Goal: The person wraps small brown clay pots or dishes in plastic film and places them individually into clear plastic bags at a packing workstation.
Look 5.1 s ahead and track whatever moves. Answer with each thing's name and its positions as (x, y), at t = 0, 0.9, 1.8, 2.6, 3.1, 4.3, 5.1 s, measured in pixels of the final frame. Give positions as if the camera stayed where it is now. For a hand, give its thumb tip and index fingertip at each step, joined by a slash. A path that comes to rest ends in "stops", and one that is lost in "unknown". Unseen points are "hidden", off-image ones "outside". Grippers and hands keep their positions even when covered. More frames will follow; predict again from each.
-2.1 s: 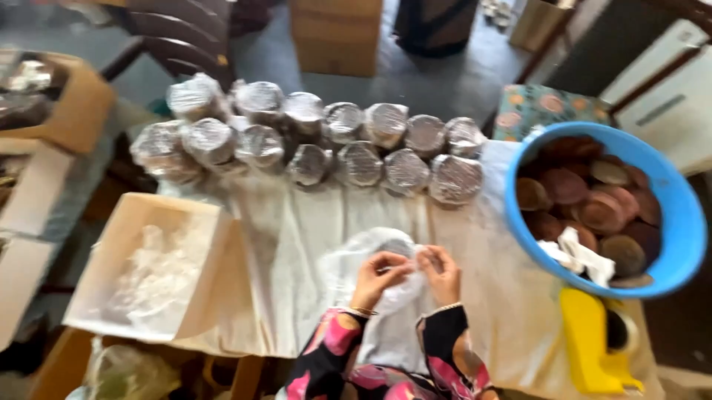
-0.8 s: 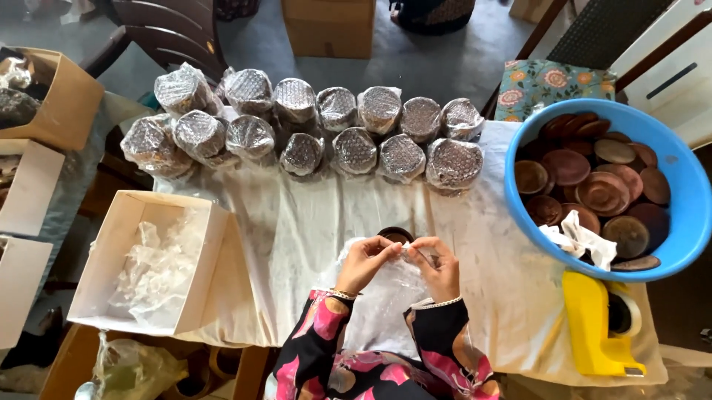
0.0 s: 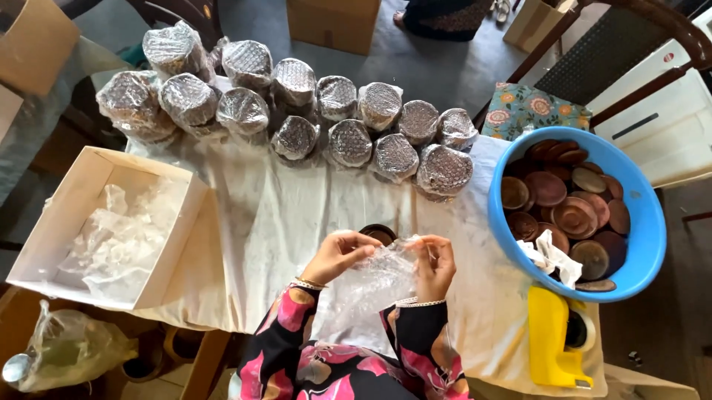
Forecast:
clear bubble wrap sheet: (373, 283) (326, 244) (324, 257) (352, 277) (349, 268) (360, 255) (332, 242)
left hand: (370, 246)/(377, 244) (374, 247)/(381, 250) (390, 244)/(387, 239) (384, 244)/(386, 243) (380, 236)/(380, 235) (367, 223)/(368, 224) (313, 210)/(313, 209)
right hand: (418, 241)/(422, 240) (385, 251)/(391, 242) (398, 247)/(396, 243) (392, 254)/(395, 245) (394, 250)/(398, 242) (402, 258)/(400, 242) (390, 251)/(389, 248)

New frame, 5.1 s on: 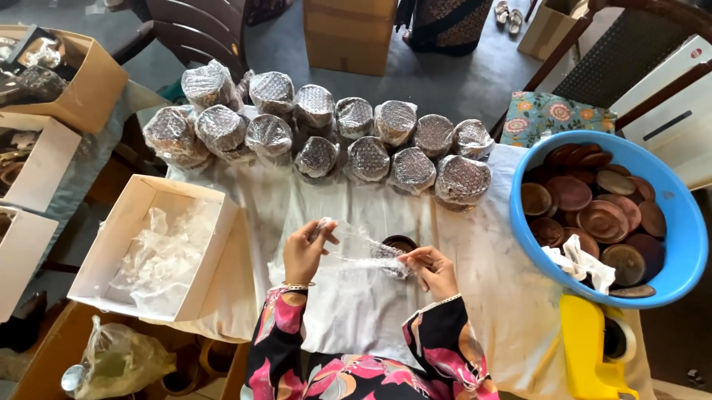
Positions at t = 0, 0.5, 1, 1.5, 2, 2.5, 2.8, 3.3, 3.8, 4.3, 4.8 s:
clear bubble wrap sheet: (354, 253) (315, 234) (388, 260) (397, 275) (394, 270) (397, 267) (401, 262) (402, 276) (398, 274) (383, 279) (393, 281)
left hand: (333, 223)/(333, 222) (380, 248)/(378, 238) (394, 264)/(395, 250) (351, 271)/(338, 256) (337, 246)/(328, 251) (384, 258)/(381, 250) (382, 235)/(364, 209) (390, 266)/(390, 258) (376, 242)/(377, 234) (387, 248)/(389, 237) (385, 250)/(386, 244)
right hand: (412, 260)/(410, 256) (417, 252)/(403, 235) (445, 250)/(446, 247) (454, 253)/(451, 244) (451, 258)/(461, 238) (396, 273)/(401, 235) (413, 254)/(413, 254) (420, 261)/(421, 242) (434, 254)/(436, 242) (400, 266)/(402, 265) (417, 257)/(411, 263)

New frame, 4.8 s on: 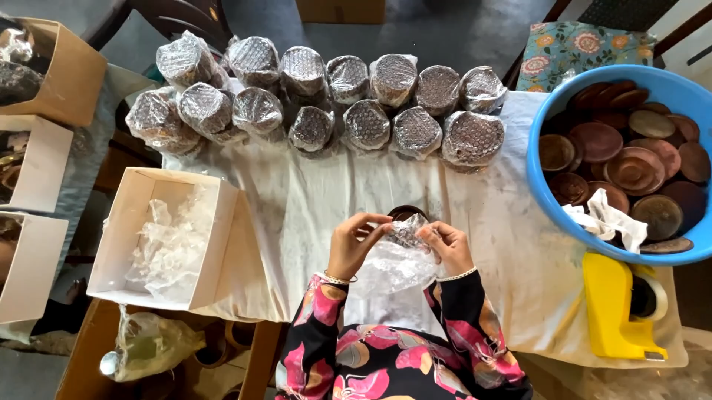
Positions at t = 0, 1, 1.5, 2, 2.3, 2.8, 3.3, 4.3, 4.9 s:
clear bubble wrap sheet: (400, 258) (404, 262) (401, 262) (389, 271) (400, 272) (399, 265) (396, 264) (394, 263) (380, 271)
left hand: (389, 227)/(390, 220) (405, 226)/(398, 210) (401, 226)/(398, 225) (363, 208)/(364, 209) (402, 223)/(400, 221) (397, 223)/(395, 205) (391, 220)/(395, 225) (409, 239)/(408, 229) (357, 209)/(362, 206)
right hand: (425, 229)/(420, 235) (415, 235)/(414, 234) (411, 237)/(409, 228) (425, 227)/(422, 221) (413, 233)/(411, 229) (419, 230)/(414, 225) (415, 243)/(414, 238) (412, 237)/(412, 232) (410, 242)/(405, 237)

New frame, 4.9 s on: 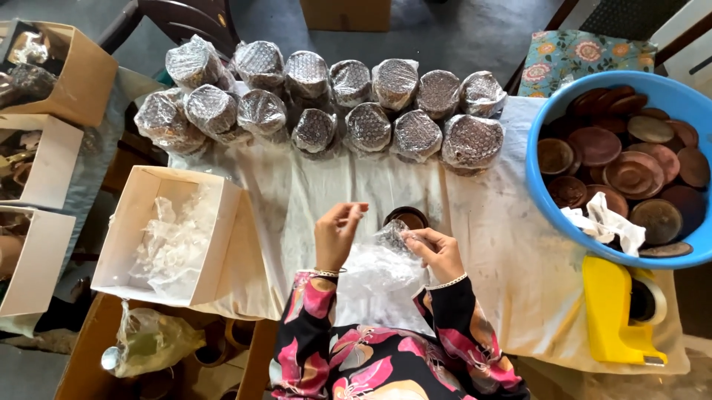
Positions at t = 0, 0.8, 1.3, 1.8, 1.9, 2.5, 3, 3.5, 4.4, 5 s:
clear bubble wrap sheet: (380, 269) (389, 272) (390, 268) (397, 275) (398, 280) (383, 278) (389, 278) (382, 275) (383, 282) (388, 283)
left hand: (358, 207)/(363, 203) (389, 224)/(384, 208) (399, 236)/(399, 222) (397, 230)/(396, 224) (399, 230)/(396, 225) (315, 217)/(321, 212) (176, 235)/(161, 231) (183, 228)/(172, 227) (326, 217)/(322, 201) (401, 236)/(397, 227)
right hand: (411, 241)/(405, 236) (394, 236)/(394, 227) (415, 223)/(418, 223) (415, 232)/(405, 227) (415, 232)/(407, 226) (413, 236)/(407, 228) (422, 234)/(416, 226) (421, 235)/(418, 225) (403, 248)/(404, 231) (405, 244)/(409, 224)

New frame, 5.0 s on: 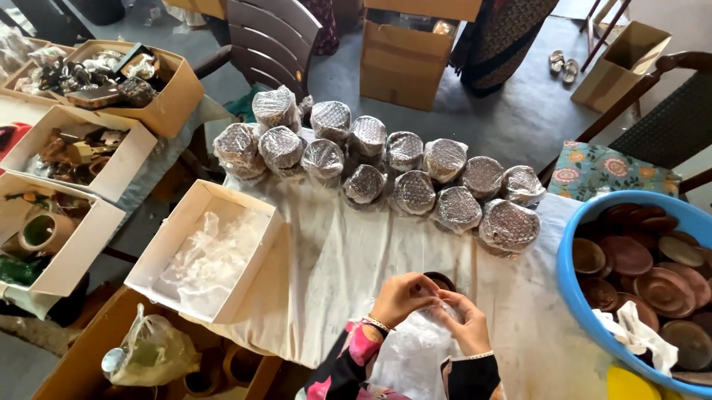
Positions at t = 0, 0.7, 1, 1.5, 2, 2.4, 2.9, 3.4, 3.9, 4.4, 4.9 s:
clear bubble wrap sheet: (414, 347) (421, 341) (420, 342) (426, 337) (438, 321) (442, 320) (443, 324) (442, 325) (440, 331) (428, 325) (430, 337)
left hand: (437, 301)/(434, 291) (440, 295)/(440, 292) (440, 293)/(435, 284) (432, 285)/(429, 278) (458, 290)/(462, 280) (456, 296)/(460, 280) (449, 292)/(449, 286) (455, 297)/(456, 276) (444, 285)/(444, 283) (398, 258)/(402, 256) (441, 288)/(441, 279)
right hand: (436, 310)/(440, 291) (450, 309)/(445, 308) (450, 309)/(447, 307) (458, 305)/(454, 305) (471, 287)/(465, 287) (465, 298)/(464, 288) (459, 304)/(459, 290) (464, 306)/(468, 290) (454, 305)/(458, 292) (477, 311)/(480, 296) (442, 305)/(449, 292)

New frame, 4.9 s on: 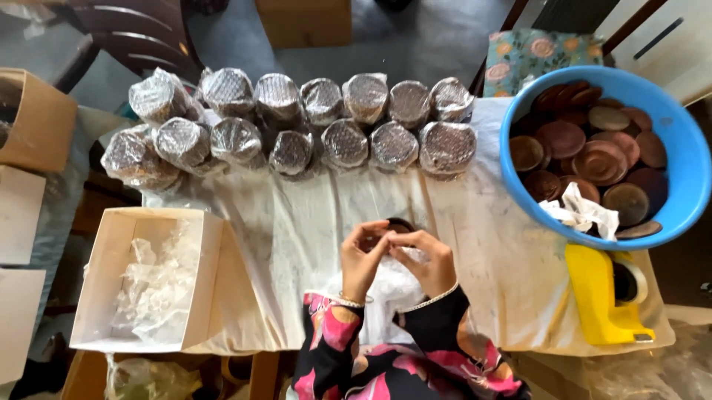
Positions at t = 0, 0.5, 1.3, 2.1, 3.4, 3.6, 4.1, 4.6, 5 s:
clear bubble wrap sheet: (389, 283) (396, 281) (379, 290) (373, 285) (369, 282) (365, 269) (386, 274) (395, 271) (393, 273)
left hand: (388, 233)/(386, 225) (394, 239)/(397, 230) (356, 226)/(360, 225) (370, 237)/(379, 232) (176, 277)/(172, 285) (169, 256)/(168, 266) (394, 248)/(393, 244) (402, 245)/(392, 228) (397, 238)/(396, 231)
right hand: (391, 251)/(395, 235) (406, 240)/(407, 235) (381, 256)/(376, 235) (384, 257)/(379, 238) (399, 250)/(394, 239) (397, 247)/(392, 237) (413, 243)/(413, 225) (422, 234)/(418, 235) (411, 237)/(415, 223)

